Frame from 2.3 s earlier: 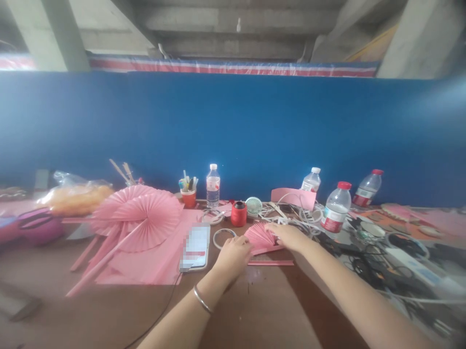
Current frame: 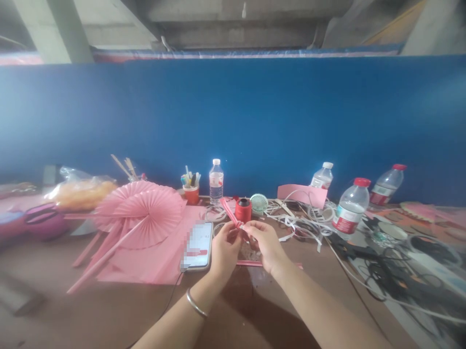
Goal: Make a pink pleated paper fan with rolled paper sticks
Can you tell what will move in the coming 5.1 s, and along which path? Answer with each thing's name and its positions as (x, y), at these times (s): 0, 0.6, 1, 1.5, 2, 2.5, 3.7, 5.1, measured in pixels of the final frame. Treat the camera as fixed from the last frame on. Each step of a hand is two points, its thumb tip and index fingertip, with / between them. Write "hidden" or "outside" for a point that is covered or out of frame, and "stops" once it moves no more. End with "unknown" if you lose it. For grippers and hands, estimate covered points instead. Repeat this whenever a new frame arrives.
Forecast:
pink pleated paper fan: (237, 222) (237, 222) (239, 221) (234, 222) (226, 218) (227, 218) (237, 229) (238, 218)
left hand: (240, 233)/(240, 225) (242, 234)/(243, 225) (240, 236)/(243, 228) (237, 225)/(240, 225) (226, 220)/(230, 222) (228, 221)/(233, 221) (234, 222)/(239, 227) (235, 227)/(237, 225)
right hand: (244, 226)/(246, 233) (244, 226)/(248, 233) (244, 228)/(248, 239) (240, 233)/(243, 237) (238, 236)/(241, 242) (241, 235)/(246, 244) (241, 235)/(239, 243) (240, 223)/(243, 231)

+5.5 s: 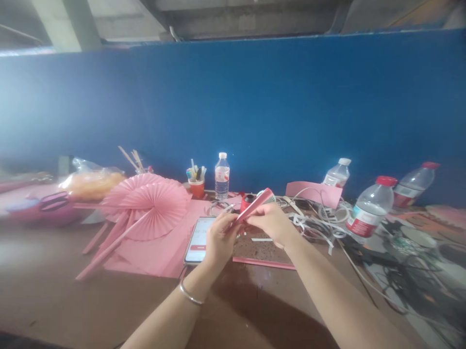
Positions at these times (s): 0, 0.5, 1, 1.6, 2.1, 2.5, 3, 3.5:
pink pleated paper fan: (248, 211) (229, 208) (214, 211) (216, 211) (216, 212) (217, 212) (223, 216) (224, 216)
left hand: (241, 223)/(244, 221) (234, 217)/(233, 214) (211, 207)/(211, 207) (211, 207)/(210, 207) (210, 207)/(208, 208) (211, 208)/(211, 207) (217, 210)/(217, 209) (218, 210)/(218, 208)
right hand: (247, 220)/(243, 223) (249, 219)/(246, 220) (298, 218)/(300, 222) (242, 227)/(242, 222) (246, 221)/(248, 220) (249, 218)/(251, 214) (246, 230)/(244, 222) (247, 223)/(246, 224)

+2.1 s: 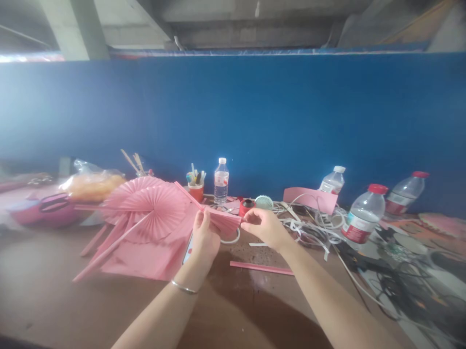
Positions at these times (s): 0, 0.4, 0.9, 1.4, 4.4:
pink pleated paper fan: (216, 215) (216, 216) (222, 219) (223, 220) (227, 221)
left hand: (209, 210)/(208, 211) (210, 212)/(211, 211) (216, 214)/(217, 213) (217, 213)/(217, 212) (220, 214)/(221, 213)
right hand: (244, 225)/(245, 224) (247, 222)/(249, 219) (244, 233)/(242, 226) (245, 226)/(244, 228) outside

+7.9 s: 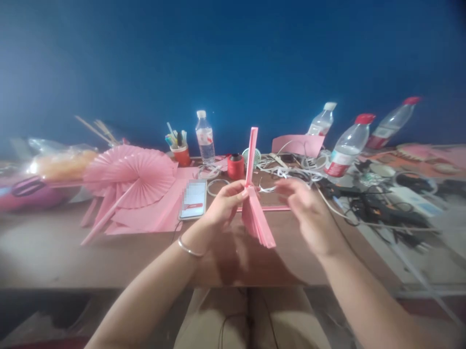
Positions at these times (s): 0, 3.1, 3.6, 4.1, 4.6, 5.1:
pink pleated paper fan: (253, 204) (250, 200) (237, 193) (208, 183) (214, 186) (220, 189)
rolled pink paper stick: (271, 208) (271, 208) (271, 208) (259, 214) (215, 156) (219, 155)
left hand: (250, 191)/(254, 189) (228, 173)/(230, 166) (232, 183)/(233, 182) (201, 172)/(202, 172) (210, 173)/(217, 171) (213, 175)/(217, 171)
right hand: (274, 196)/(266, 182) (250, 197)/(249, 194) (249, 194)/(248, 196) (240, 208)/(238, 208) (226, 166)/(226, 174) (231, 164)/(230, 164)

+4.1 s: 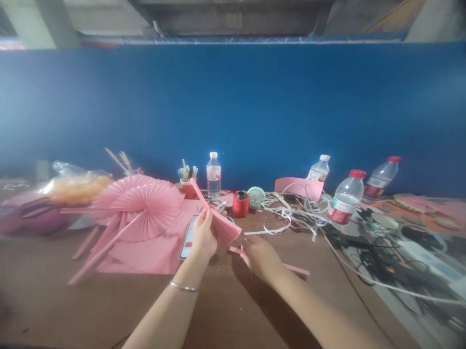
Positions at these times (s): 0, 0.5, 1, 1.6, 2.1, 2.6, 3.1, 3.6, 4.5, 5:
pink pleated paper fan: (218, 221) (225, 226) (231, 229) (224, 223) (229, 224) (223, 223) (224, 221) (230, 219) (252, 220) (249, 216)
rolled pink paper stick: (268, 261) (230, 202) (235, 199) (229, 205) (236, 204) (229, 212) (238, 209) (258, 227) (277, 204) (282, 204)
left hand: (213, 210)/(214, 209) (223, 213)/(228, 211) (226, 215)/(228, 210) (223, 215)/(221, 212) (222, 215)/(220, 207) (222, 215)/(217, 206) (221, 215)/(217, 207) (221, 215)/(220, 207) (235, 230)/(236, 217) (233, 220)/(233, 211)
right hand: (247, 251)/(245, 251) (241, 211)/(239, 217) (245, 208)/(243, 207) (238, 208)/(230, 205) (243, 210)/(236, 204) (234, 219)/(230, 212) (234, 212)/(230, 207) (244, 204)/(249, 194) (268, 187)/(274, 180) (268, 190)/(268, 180)

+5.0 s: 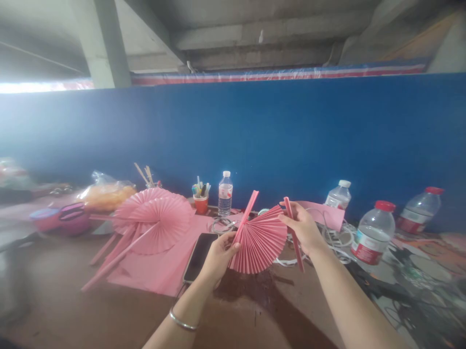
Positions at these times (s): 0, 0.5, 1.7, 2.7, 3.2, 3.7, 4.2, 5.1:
pink pleated paper fan: (258, 240) (265, 256) (245, 249) (245, 262) (247, 256) (233, 279) (264, 279) (263, 255)
rolled pink paper stick: (294, 235) (289, 229) (282, 250) (264, 223) (255, 231) (268, 241) (280, 225) (266, 231)
left hand: (242, 244)/(243, 234) (249, 259)/(252, 241) (227, 234)/(227, 227) (233, 236)/(236, 228) (235, 239)/(237, 232) (239, 243)/(244, 237) (252, 271)/(254, 247) (246, 252)/(239, 239)
right hand: (280, 214)/(281, 204) (276, 217)/(277, 207) (263, 229)/(263, 218) (266, 223)/(262, 221) (253, 235)/(253, 239) (255, 249)/(249, 240) (261, 240)/(266, 246) (265, 232)/(266, 238)

